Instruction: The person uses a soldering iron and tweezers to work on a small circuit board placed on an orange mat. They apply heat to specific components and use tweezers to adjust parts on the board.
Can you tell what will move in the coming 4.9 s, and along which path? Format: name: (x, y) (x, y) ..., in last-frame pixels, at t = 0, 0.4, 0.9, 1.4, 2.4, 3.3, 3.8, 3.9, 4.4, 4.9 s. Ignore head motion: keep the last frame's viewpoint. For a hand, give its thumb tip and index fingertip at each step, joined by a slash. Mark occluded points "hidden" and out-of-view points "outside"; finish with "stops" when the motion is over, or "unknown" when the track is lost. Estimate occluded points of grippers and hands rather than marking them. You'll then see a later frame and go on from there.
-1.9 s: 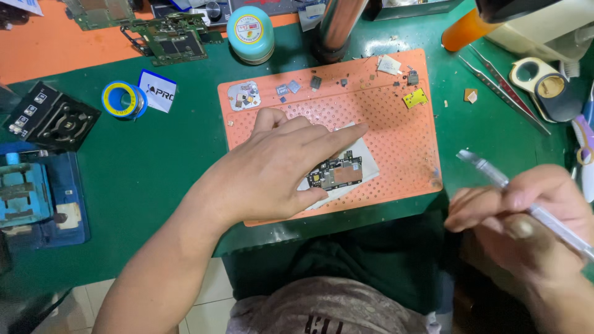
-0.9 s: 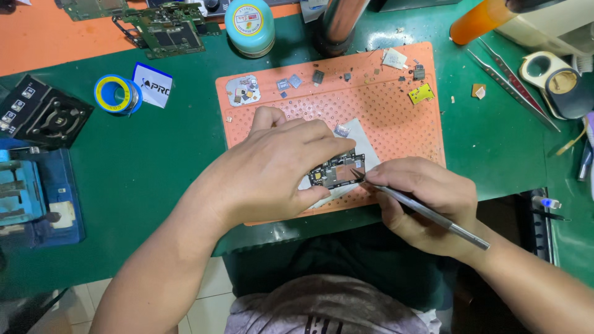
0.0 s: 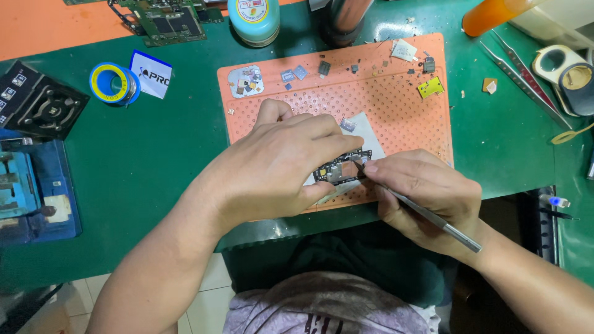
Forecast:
silver craft knife: (420, 209) (416, 211) (419, 213) (421, 213) (405, 227) (445, 206) (448, 196) (487, 160) (520, 196) (423, 207)
small black circuit board: (342, 168) (343, 167) (347, 167) (348, 167) (346, 164) (359, 183) (359, 183) (366, 179) (354, 170) (350, 158)
small silver and yellow shield piece: (347, 124) (347, 124) (347, 124) (347, 124) (347, 124) (351, 128) (394, 172) (411, 157) (498, 82) (498, 82)
left hand: (333, 185)/(358, 151) (339, 185)/(358, 148) (335, 187)/(359, 148) (334, 186)/(358, 150) (333, 177)/(354, 142) (349, 136)/(349, 125) (378, 171)/(388, 167) (378, 168)/(384, 148) (348, 184)/(357, 151) (354, 169)/(362, 145)
right hand: (378, 194)/(368, 174) (376, 195)/(368, 177) (377, 199)/(372, 181) (379, 200)/(370, 181) (391, 214)/(380, 190) (404, 187)/(395, 174) (401, 186)/(406, 177) (442, 145)/(442, 140) (477, 167)/(467, 124) (388, 196)/(379, 177)

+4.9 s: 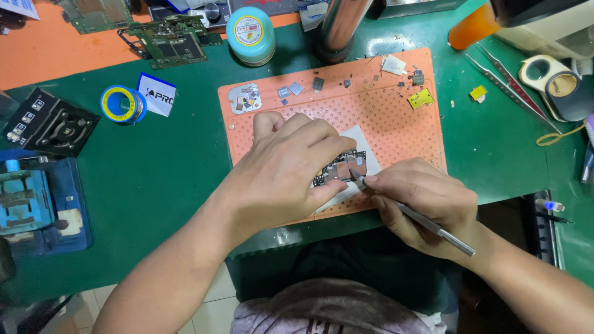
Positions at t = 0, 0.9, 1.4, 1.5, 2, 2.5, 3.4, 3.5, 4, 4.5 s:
silver craft knife: (412, 213) (407, 214) (408, 215) (409, 215) (409, 214) (409, 216) (421, 218) (418, 218) (416, 217) (424, 215)
left hand: (346, 178)/(353, 155) (345, 178)/(352, 155) (346, 178)/(355, 151) (346, 179)/(355, 151) (346, 181)/(355, 151) (346, 180)/(355, 151) (347, 183)/(356, 151) (346, 182)/(356, 152) (345, 178)/(355, 151) (338, 179)/(359, 138)

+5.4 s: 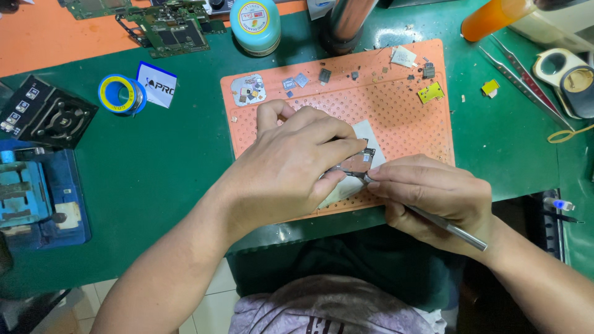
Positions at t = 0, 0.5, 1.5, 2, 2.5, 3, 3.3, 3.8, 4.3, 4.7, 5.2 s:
silver craft knife: (420, 212) (421, 211) (422, 210) (424, 207) (423, 202) (424, 198) (426, 197) (434, 199) (423, 213) (416, 219) (421, 205)
left hand: (344, 171)/(360, 154) (346, 170)/(362, 153) (348, 171)/(362, 154) (349, 168)/(362, 157) (349, 169)/(364, 156) (347, 165)/(370, 158) (343, 170)/(372, 159) (341, 163)/(380, 117) (336, 165)/(380, 111) (336, 163)/(380, 109) (357, 162)/(374, 97)
right hand: (384, 202)/(372, 191) (384, 206)/(374, 190) (385, 205)/(374, 191) (387, 202)/(375, 190) (387, 200)/(375, 186) (390, 196)/(373, 187) (386, 195)/(374, 184) (393, 191)/(384, 184) (381, 201)/(376, 184) (379, 204)/(372, 189) (384, 194)/(380, 178)

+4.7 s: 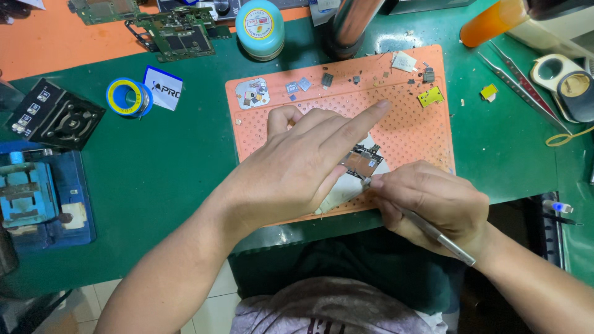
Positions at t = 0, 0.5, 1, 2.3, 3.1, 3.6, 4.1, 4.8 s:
silver craft knife: (418, 220) (422, 206) (420, 205) (540, 188) (473, 206) (466, 195) (465, 196) (389, 174)
small black circuit board: (358, 161) (353, 158) (353, 157) (333, 160) (324, 173) (328, 178) (325, 171) (316, 159)
folded white tissue: (352, 173) (352, 173) (352, 173) (352, 173) (349, 174) (352, 171) (344, 172) (329, 175)
left hand: (338, 165)/(381, 112) (359, 164)/(376, 101) (359, 163)/(377, 100) (347, 160)/(375, 84) (337, 203)/(377, 137) (346, 205)/(397, 124) (341, 219)/(358, 107) (313, 172)/(352, 114)
right hand: (381, 205)/(374, 190) (386, 195)/(381, 179) (382, 193)/(380, 179) (503, 173)/(472, 186) (454, 204)/(429, 184) (451, 192)/(428, 176) (451, 195)/(428, 176) (361, 218)/(374, 177)

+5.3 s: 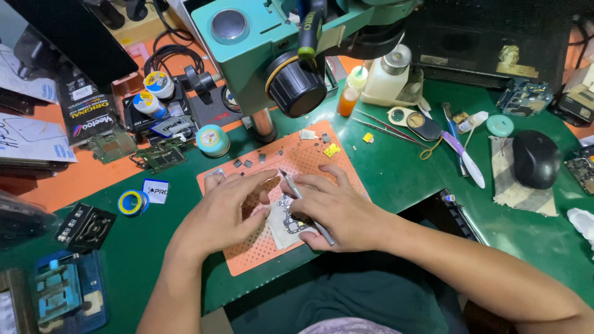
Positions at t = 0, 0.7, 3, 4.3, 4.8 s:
silver craft knife: (306, 207) (355, 213) (333, 181) (359, 223) (330, 229)
folded white tissue: (291, 222) (299, 212) (294, 213) stops
left hand: (265, 215)/(276, 176) (291, 235)/(291, 171) unknown
right hand: (299, 234)/(291, 209) (350, 221)/(336, 195) (322, 172)/(336, 193) (346, 223)/(331, 207) (321, 230)/(307, 220)

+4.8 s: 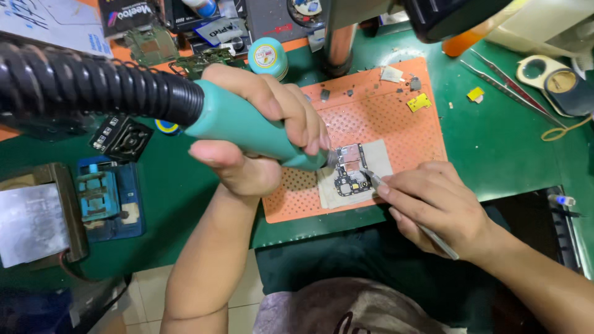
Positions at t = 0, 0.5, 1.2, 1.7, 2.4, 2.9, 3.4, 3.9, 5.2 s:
silver craft knife: (409, 214) (394, 209) (387, 209) stops
teal hot air gun with black hose: (252, 128) (266, 130) (267, 129) (269, 130) (273, 134) (274, 136) (273, 139) (276, 139) (264, 141)
left hand: (195, 157)/(264, 110) (240, 162)/(290, 120) (243, 160)/(290, 119) (246, 163)/(292, 118) (251, 166)/(295, 124) (253, 169)/(296, 126) (252, 171)/(296, 130) (253, 171)/(298, 131) (231, 177)/(277, 125)
right hand: (397, 212)/(381, 195) (384, 215)/(373, 193) (377, 208)/(367, 194) stops

